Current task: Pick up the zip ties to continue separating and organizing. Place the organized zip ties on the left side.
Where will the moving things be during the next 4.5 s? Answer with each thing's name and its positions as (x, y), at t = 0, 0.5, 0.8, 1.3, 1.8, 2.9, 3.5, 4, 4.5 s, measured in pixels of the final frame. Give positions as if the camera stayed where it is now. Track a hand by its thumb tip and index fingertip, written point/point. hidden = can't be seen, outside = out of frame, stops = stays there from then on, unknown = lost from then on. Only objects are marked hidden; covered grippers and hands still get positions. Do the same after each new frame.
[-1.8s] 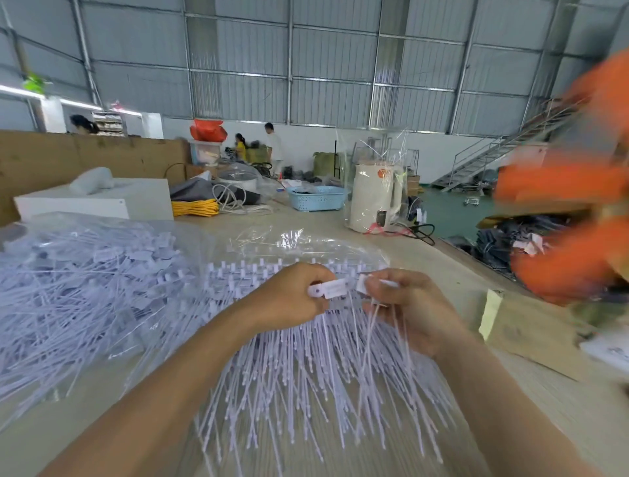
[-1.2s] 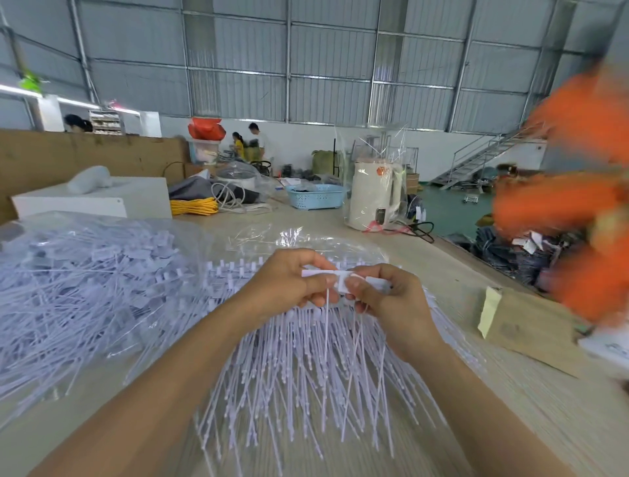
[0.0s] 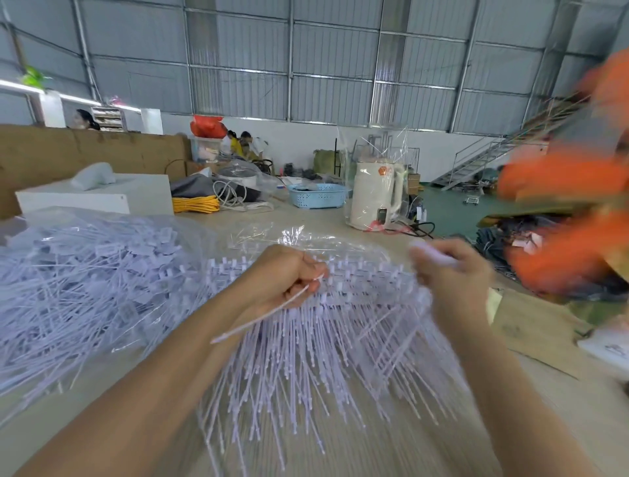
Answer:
bunch of white zip ties: (428, 275) (379, 292) (362, 298) (393, 284) (416, 279) (166, 282) (95, 280) (114, 268) hidden
left hand: (317, 275)/(325, 278) (337, 259)/(346, 261) (346, 259)/(354, 255) (415, 312)/(385, 280) (407, 351)/(387, 319) (139, 316)/(143, 341) (65, 292)/(97, 269) (115, 266)/(109, 252) (120, 285)/(105, 279)
right hand: (410, 249)/(418, 254) (367, 277)/(366, 275) (346, 277)/(353, 267) (400, 245)/(395, 243) (414, 231)/(419, 228) (154, 247)/(174, 256) (154, 257)/(170, 200) (157, 265)/(158, 202) (158, 293)/(154, 270)

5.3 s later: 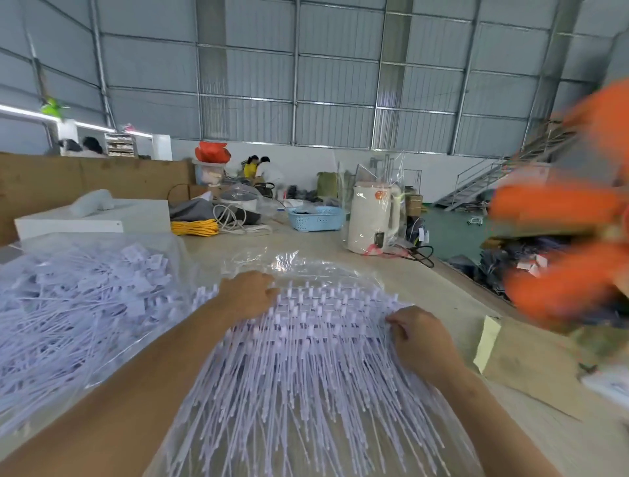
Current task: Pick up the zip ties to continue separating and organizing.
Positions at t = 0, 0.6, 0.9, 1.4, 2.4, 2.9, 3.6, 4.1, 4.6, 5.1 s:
strip of joined white zip ties: (310, 300) (316, 256) (317, 216) (314, 206) (271, 350) (275, 237) (310, 262) (304, 324) (248, 341) (234, 351)
left hand: (276, 286)/(273, 282) (268, 241)/(275, 246) (302, 203)/(302, 203) (283, 188)/(284, 185) (247, 359)/(270, 370) unknown
right hand: (396, 320)/(384, 315) (405, 312)/(396, 301) (407, 299)/(412, 286) (442, 272)/(442, 259) (395, 313)/(392, 306) (376, 302)/(376, 298) (402, 285)/(385, 292) (393, 293)/(383, 308) (383, 314)/(384, 314) (377, 310)/(372, 307)

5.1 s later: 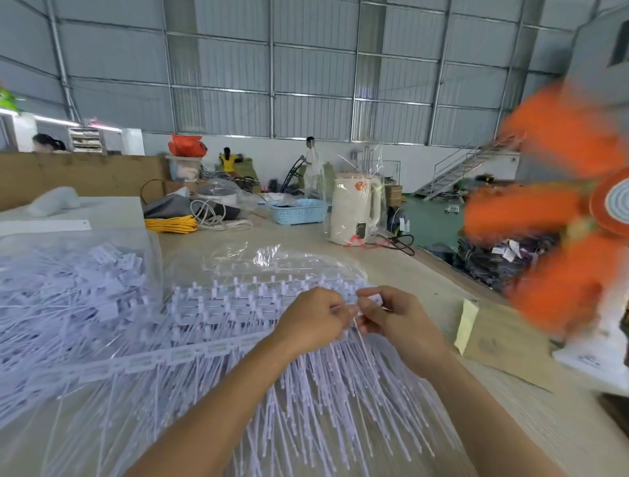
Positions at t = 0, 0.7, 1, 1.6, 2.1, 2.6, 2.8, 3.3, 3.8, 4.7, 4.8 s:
strip of joined white zip ties: (216, 348) (208, 346) (196, 348) (195, 357) (172, 360) (177, 353) (182, 342) (174, 334) (162, 354) (155, 351) (154, 354)
bunch of white zip ties: hidden hidden hidden hidden (446, 249) (331, 302) (335, 296) (333, 291) (332, 288) (363, 285) (348, 297)
left hand: (357, 302)/(343, 326) (350, 298)/(333, 326) (340, 297)/(324, 320) (334, 294)/(330, 302) (312, 312)/(334, 310) (330, 322)/(324, 300) (332, 321)/(318, 294) (321, 300)/(313, 309) (314, 286)/(302, 315) (305, 286)/(309, 295) (299, 305)/(310, 299)
right hand: (360, 299)/(355, 296) (354, 299)/(355, 318) (347, 292)/(353, 317) (344, 293)/(340, 305) (446, 229)/(438, 242) (313, 279)/(319, 294) (319, 290)/(318, 296) (322, 299)/(320, 294) (338, 284)/(327, 286) (347, 271)/(339, 265) (327, 289)/(324, 288)

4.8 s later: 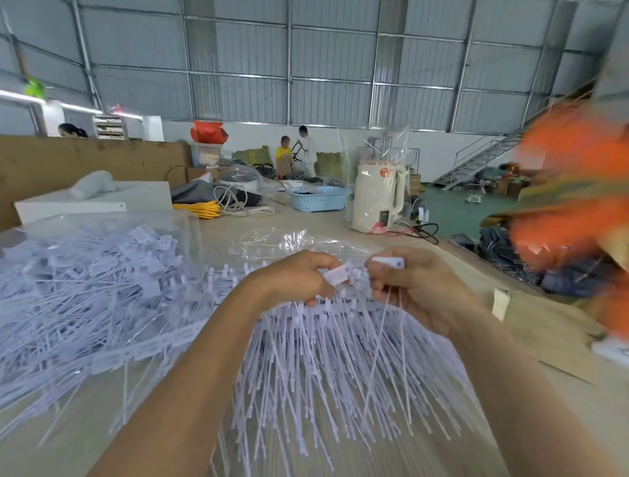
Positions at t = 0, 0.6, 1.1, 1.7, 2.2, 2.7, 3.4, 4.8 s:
strip of joined white zip ties: (201, 329) (209, 323) (216, 309) (211, 318) (199, 312) (213, 306) (222, 295) (245, 325)
bunch of white zip ties: (389, 280) (367, 290) (364, 290) (393, 274) (424, 269) (352, 294) (359, 294) (405, 263)
left hand: (336, 288)/(349, 282) (349, 301)/(334, 309) (338, 282)/(332, 301) (341, 273)/(331, 291) (321, 292)/(332, 290) (330, 303)/(334, 272) (334, 282)/(324, 305) (405, 240)/(401, 259)
right hand: (368, 272)/(366, 271) (350, 284)/(347, 278) (354, 285)/(353, 288) (385, 262)/(382, 262) (416, 243)/(417, 243) (331, 284)/(337, 288) (344, 285)/(340, 286) (400, 237)/(399, 238)

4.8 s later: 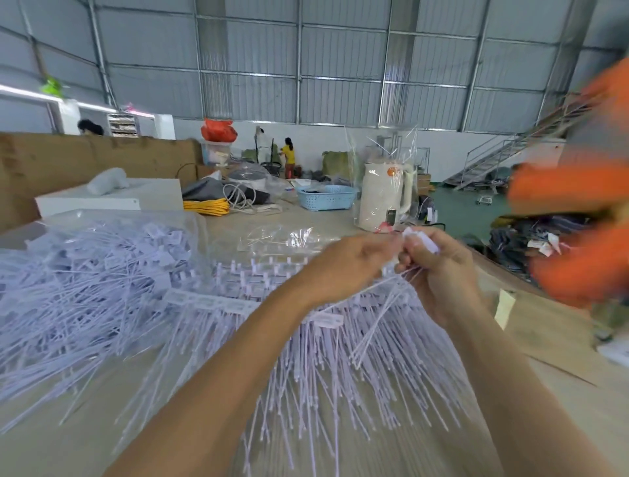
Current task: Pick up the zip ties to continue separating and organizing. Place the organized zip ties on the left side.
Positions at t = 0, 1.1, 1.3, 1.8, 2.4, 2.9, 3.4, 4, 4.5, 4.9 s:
strip of joined white zip ties: (251, 308) (251, 308) (251, 308) (251, 308) (251, 308) (251, 308) (267, 291) (280, 256) (320, 250) (329, 249)
bunch of white zip ties: (408, 261) (138, 269) (96, 291) (89, 263) hidden hidden hidden hidden hidden hidden
left hand: (407, 238)/(404, 256) (99, 304)/(127, 282) (47, 310)/(63, 315) (85, 261)/(90, 247) (108, 248)/(110, 246) (301, 295)/(307, 294) (336, 299)/(331, 296) (350, 253)/(335, 252) (307, 294)/(298, 241) (314, 231)/(316, 227)
right hand: (403, 235)/(403, 236) (132, 252)/(125, 249) (117, 256)/(145, 245) (155, 260)/(190, 218) (153, 261)/(170, 212) (355, 293)/(347, 292) (348, 287)/(340, 299) (363, 259)/(359, 267) (393, 265)/(392, 264) (405, 266)/(414, 274)

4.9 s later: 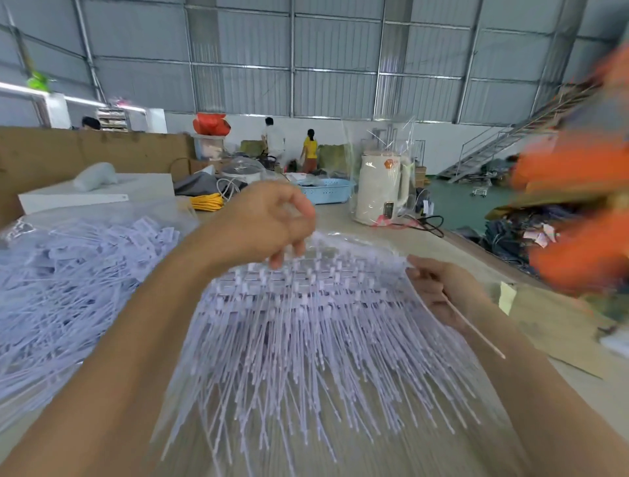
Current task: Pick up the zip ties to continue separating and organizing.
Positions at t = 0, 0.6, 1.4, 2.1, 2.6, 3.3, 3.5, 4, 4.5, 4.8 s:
strip of joined white zip ties: (329, 244) (297, 298) (294, 301) (292, 302) (304, 293) (319, 288) (320, 291) (323, 289) (316, 284) (325, 284)
bunch of white zip ties: hidden hidden hidden (402, 270) (429, 264) (382, 276) (380, 277) (380, 276) (460, 258) (401, 275)
left hand: (312, 226)/(314, 222) (364, 276)/(353, 294) (370, 269)/(355, 297) (365, 267)/(357, 290) (335, 295)/(363, 279) (350, 296)/(345, 295) (353, 281)/(344, 302) (353, 270)/(348, 289) (350, 259)/(344, 285) (330, 285)/(356, 293)
right hand: (406, 260)/(416, 268) (376, 267)/(379, 279) (374, 281)/(374, 288) (390, 268)/(393, 279) (421, 236)/(423, 241) (364, 271)/(361, 277) (361, 275)/(358, 282) (363, 270)/(364, 278) (460, 232)/(460, 234) (387, 254)/(388, 257)

